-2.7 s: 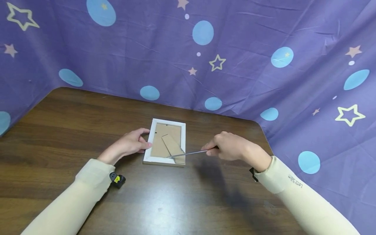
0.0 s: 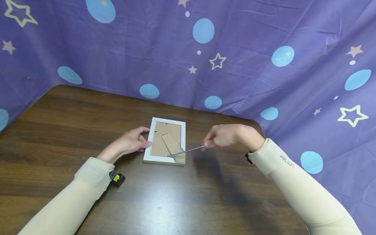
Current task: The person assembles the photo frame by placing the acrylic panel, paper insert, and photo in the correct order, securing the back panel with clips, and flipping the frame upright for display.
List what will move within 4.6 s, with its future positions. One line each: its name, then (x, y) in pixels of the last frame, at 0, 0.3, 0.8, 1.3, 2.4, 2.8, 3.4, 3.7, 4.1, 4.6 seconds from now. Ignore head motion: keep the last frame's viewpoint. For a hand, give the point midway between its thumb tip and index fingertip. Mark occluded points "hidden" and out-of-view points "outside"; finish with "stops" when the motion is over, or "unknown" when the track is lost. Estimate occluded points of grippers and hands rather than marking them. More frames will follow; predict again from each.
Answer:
black and yellow screwdriver: (205, 146) (205, 145) (205, 145) (207, 145) (217, 142) (224, 143) (220, 147) stops
right hand: (200, 148) (199, 148) (199, 146) (200, 147) (211, 144) (217, 145) (213, 148) stops

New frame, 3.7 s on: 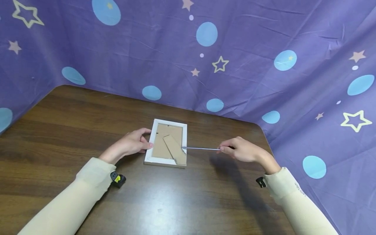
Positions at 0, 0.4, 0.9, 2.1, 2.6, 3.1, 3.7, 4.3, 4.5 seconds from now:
black and yellow screwdriver: (222, 149) (221, 149) (220, 149) (219, 146) (217, 144) (217, 142) (214, 139) (211, 134) (211, 134)
right hand: (215, 150) (214, 150) (214, 150) (212, 148) (212, 146) (211, 144) (210, 140) (207, 136) (207, 136)

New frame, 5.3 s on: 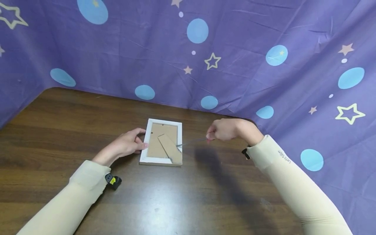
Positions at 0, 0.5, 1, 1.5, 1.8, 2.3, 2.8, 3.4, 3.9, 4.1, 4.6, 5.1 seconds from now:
black and yellow screwdriver: (209, 137) (221, 137) (227, 137) (232, 137) (235, 138) (233, 142) stops
left hand: (143, 139) (142, 139) (143, 139) (143, 139) (143, 139) (143, 139) (143, 139) (143, 139) (143, 139) (143, 139) (134, 130) (111, 126)
right hand: (205, 141) (214, 139) (221, 139) (227, 139) (230, 140) (228, 145) (229, 145) (230, 144) (229, 144) (229, 143) (229, 137) (221, 141)

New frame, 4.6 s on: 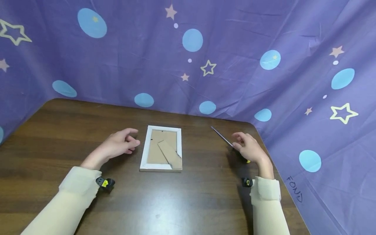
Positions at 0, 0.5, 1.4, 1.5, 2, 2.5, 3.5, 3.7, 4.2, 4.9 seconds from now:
wooden photo frame: (162, 148) (162, 148) (162, 148) (162, 148) (162, 148) (162, 148) (161, 143) (161, 141) (159, 139) (163, 137)
left hand: (134, 137) (111, 133) (110, 132) (111, 132) (112, 132) (117, 139) (144, 149) (144, 146) (141, 137) (148, 135)
right hand: (228, 140) (219, 144) (213, 147) (212, 147) (209, 146) (204, 150) (169, 151) (170, 149) (178, 139) (182, 126)

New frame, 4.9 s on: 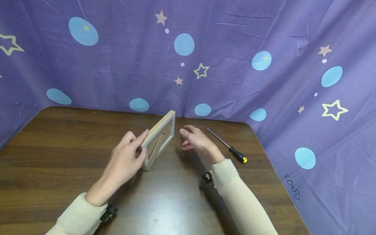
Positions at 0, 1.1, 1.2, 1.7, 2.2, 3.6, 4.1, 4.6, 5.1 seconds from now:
wooden photo frame: (159, 140) (172, 142) (173, 143) (174, 145) (173, 148) (172, 152) (170, 151) (170, 151) (171, 147)
left hand: (142, 139) (161, 160) (163, 161) (168, 166) (171, 169) (151, 161) (151, 162) (149, 162) (149, 159)
right hand: (177, 129) (179, 124) (179, 124) (181, 126) (182, 131) (183, 136) (182, 136) (182, 135) (180, 132)

